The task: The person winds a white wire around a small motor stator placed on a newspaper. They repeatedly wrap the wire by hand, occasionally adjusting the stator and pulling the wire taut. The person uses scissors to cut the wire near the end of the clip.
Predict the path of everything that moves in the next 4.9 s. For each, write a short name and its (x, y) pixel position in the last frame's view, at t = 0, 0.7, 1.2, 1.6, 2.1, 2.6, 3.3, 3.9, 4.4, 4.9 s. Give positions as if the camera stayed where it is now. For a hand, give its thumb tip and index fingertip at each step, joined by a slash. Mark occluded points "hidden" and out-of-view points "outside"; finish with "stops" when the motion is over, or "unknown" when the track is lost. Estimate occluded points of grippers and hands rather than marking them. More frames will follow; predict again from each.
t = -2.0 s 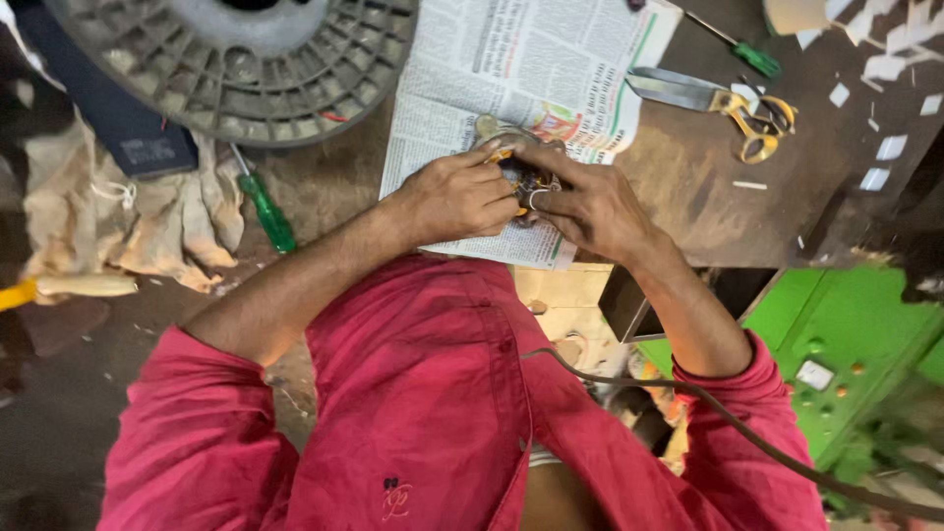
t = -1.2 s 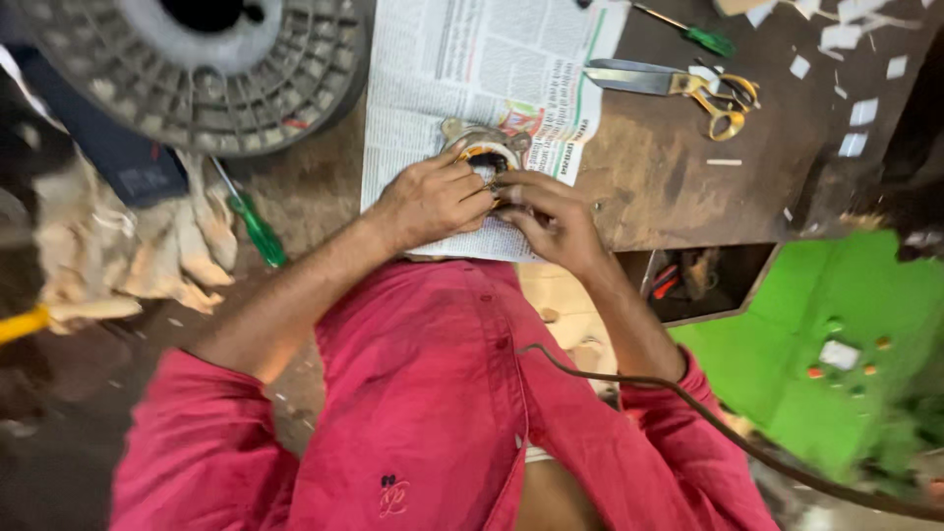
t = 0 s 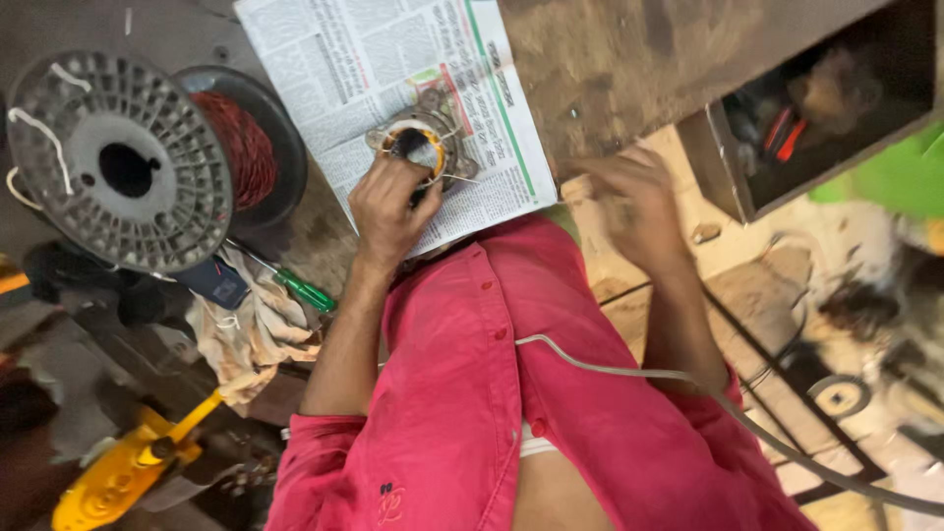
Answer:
white binding string: (460, 178) (487, 182) stops
right hand: (604, 197)/(587, 170) (506, 186)/(509, 175) (501, 176)/(507, 165) (502, 182)/(506, 173) (497, 181)/(502, 172) (502, 182)/(506, 171) (514, 190)/(517, 182) (508, 191)/(515, 181) (495, 185)/(501, 175) (506, 184)/(511, 175)

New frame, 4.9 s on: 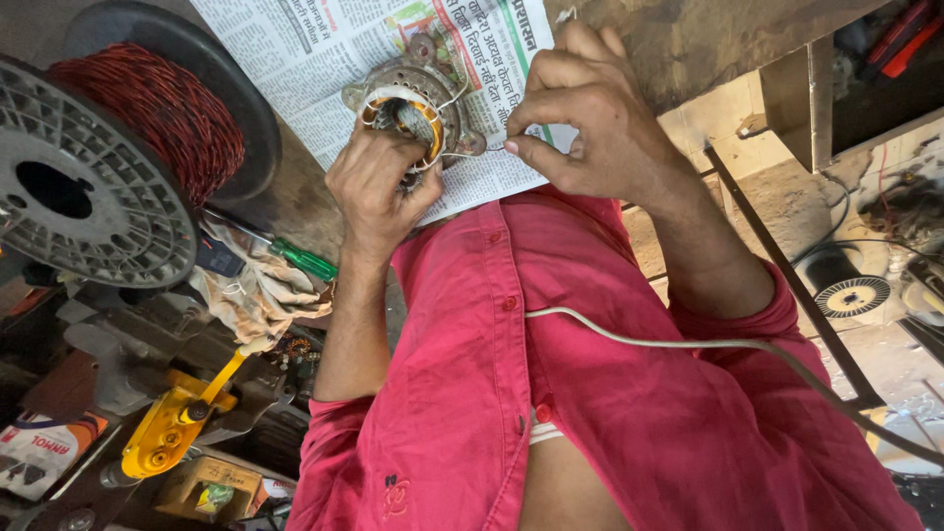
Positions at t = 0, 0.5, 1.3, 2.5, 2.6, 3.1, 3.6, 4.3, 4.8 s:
white binding string: (481, 150) (478, 149) (456, 146) (391, 124) (397, 118) (446, 97) (339, 133) (506, 106) (650, 59)
right hand: (511, 150)/(517, 139) (504, 146)/(511, 138) (490, 150)/(464, 143) (415, 142)/(402, 136) (413, 128)/(406, 123) (443, 120)/(426, 119) (338, 79)/(308, 90) (642, 109)/(643, 119) outside/(938, 87)

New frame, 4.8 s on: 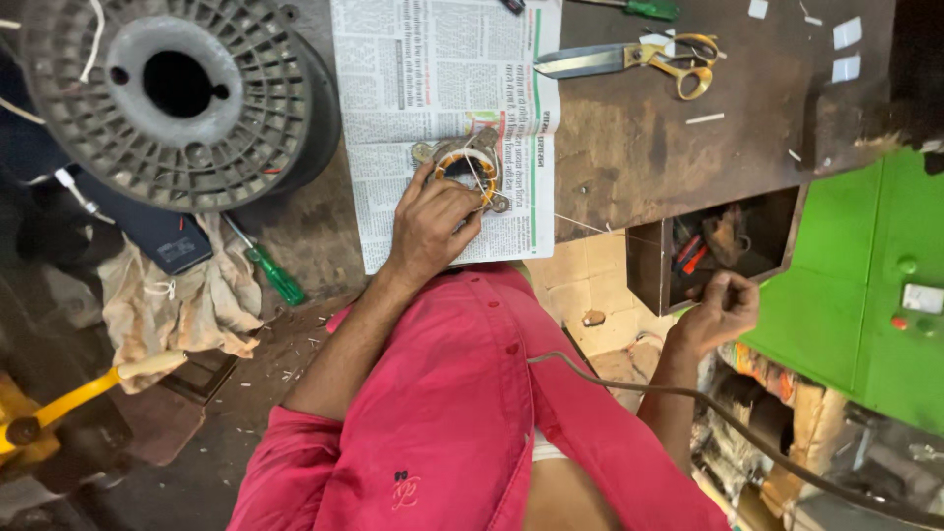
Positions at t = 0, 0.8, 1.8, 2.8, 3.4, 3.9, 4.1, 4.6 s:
white binding string: (586, 224) (481, 176) (519, 234) (560, 274) (503, 227) (498, 215) (498, 214) (495, 206)
right hand: (722, 273)/(717, 279) (481, 151)/(466, 132) (559, 274)/(548, 252) (587, 306)/(585, 307) (503, 244)/(505, 237) (504, 218)/(503, 221) (504, 222)/(499, 235) (501, 212)/(513, 236)

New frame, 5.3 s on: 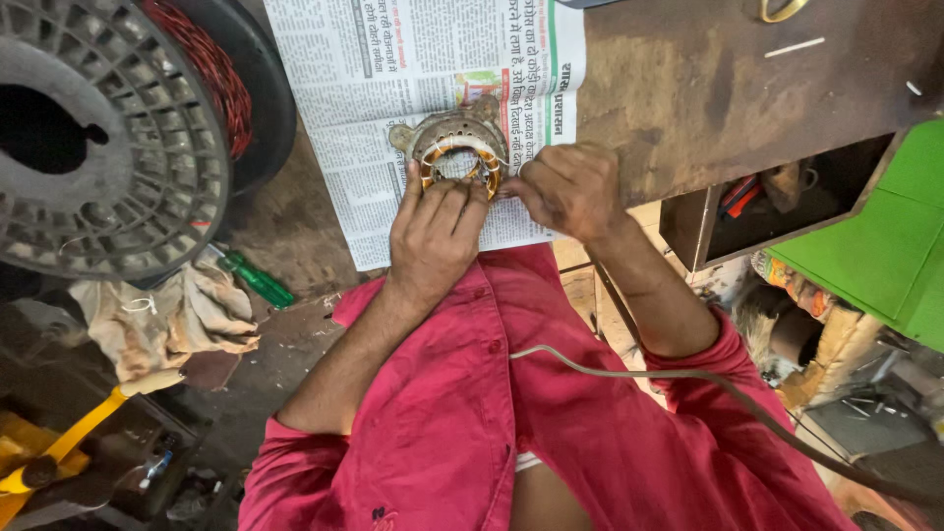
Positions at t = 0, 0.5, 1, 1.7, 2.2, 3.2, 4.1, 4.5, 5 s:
small motor stator with copper windings: (459, 156) (450, 144) (470, 159) (472, 142) (472, 142) (429, 122) (419, 110) (454, 157) (447, 139)
white binding string: (497, 192) (502, 149) (501, 256) (480, 226) (512, 200) (487, 137) (587, 241) (563, 233) (533, 223)
left hand: (478, 195)/(476, 185) (472, 189)/(465, 196) (455, 202)/(469, 185) (471, 199)/(468, 188) (541, 241)/(537, 228) (440, 164)/(418, 172) (441, 157)/(430, 162) (472, 207)/(461, 204) (469, 191)/(458, 186)
right hand: (499, 180)/(531, 181) (496, 162)/(531, 149) (525, 279)/(517, 273) (554, 312)/(567, 302) (511, 217)/(506, 210) (533, 107)/(527, 131) (649, 302)/(666, 278) outside (688, 233)/(644, 216)

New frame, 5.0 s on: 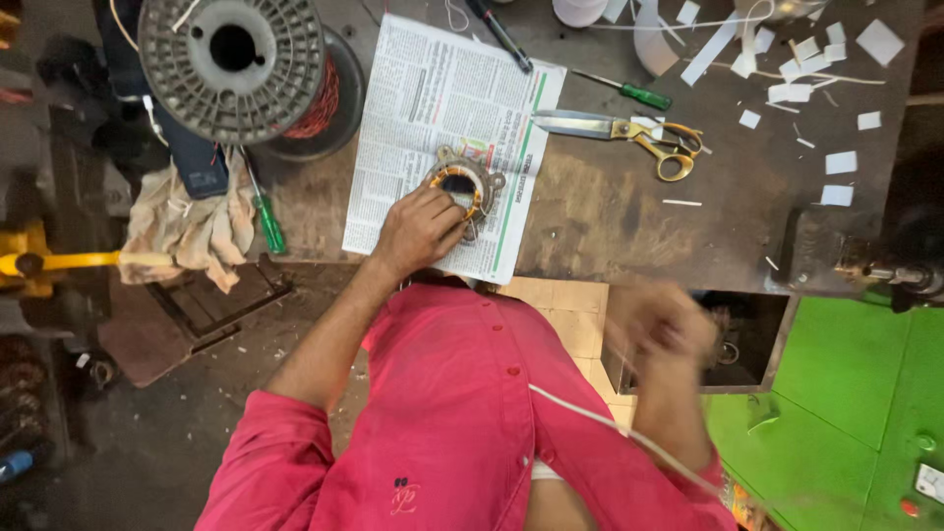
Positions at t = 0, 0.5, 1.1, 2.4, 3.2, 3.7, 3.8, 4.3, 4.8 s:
white binding string: (503, 267) (481, 254) (634, 298) (503, 233) (569, 254) (505, 258) (495, 241) (471, 209) (478, 221)
left hand: (462, 227)/(456, 218) (461, 229)/(457, 219) (471, 226)/(462, 221) (464, 234)/(459, 225) (465, 235)/(463, 219) (469, 231)/(463, 232) (471, 233)/(467, 228) (468, 237)/(471, 223) (473, 235)/(475, 218)
right hand: (611, 273)/(583, 265) (496, 275)/(493, 277) (842, 381)/(823, 354) (522, 235)/(526, 237) (499, 244)/(500, 245) (532, 288)/(512, 283) (505, 269)/(494, 260) (485, 212)/(479, 203) (488, 218)/(484, 204)

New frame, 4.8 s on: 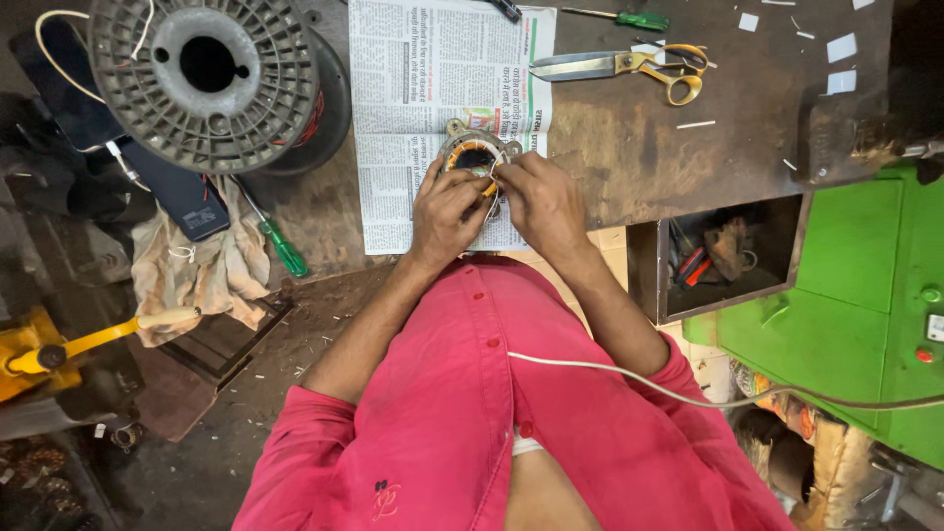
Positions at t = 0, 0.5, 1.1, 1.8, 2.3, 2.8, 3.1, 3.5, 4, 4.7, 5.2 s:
white binding string: (494, 189) (487, 178) (562, 256) (501, 202) (522, 195) (501, 203) (513, 218) (497, 219) (494, 222) (511, 233) (484, 232)
left hand: (488, 200)/(488, 183) (486, 204)/(482, 196) (488, 202)/(486, 187) (483, 201)/(485, 183) (486, 203)/(488, 192) (489, 202)/(494, 189) (488, 202)/(490, 192) (491, 203)/(493, 193) (492, 205)/(495, 193) (503, 202)/(495, 199) (486, 198)/(478, 199)
right hand: (505, 184)/(498, 169) (490, 173)/(492, 164) (611, 269)/(607, 272) (513, 199)/(514, 193) (551, 194)/(551, 189) (508, 211)/(512, 205) (540, 207)/(527, 212) (504, 209)/(504, 219) (502, 198)/(507, 215) (518, 185)/(528, 187) (492, 297)/(491, 287)

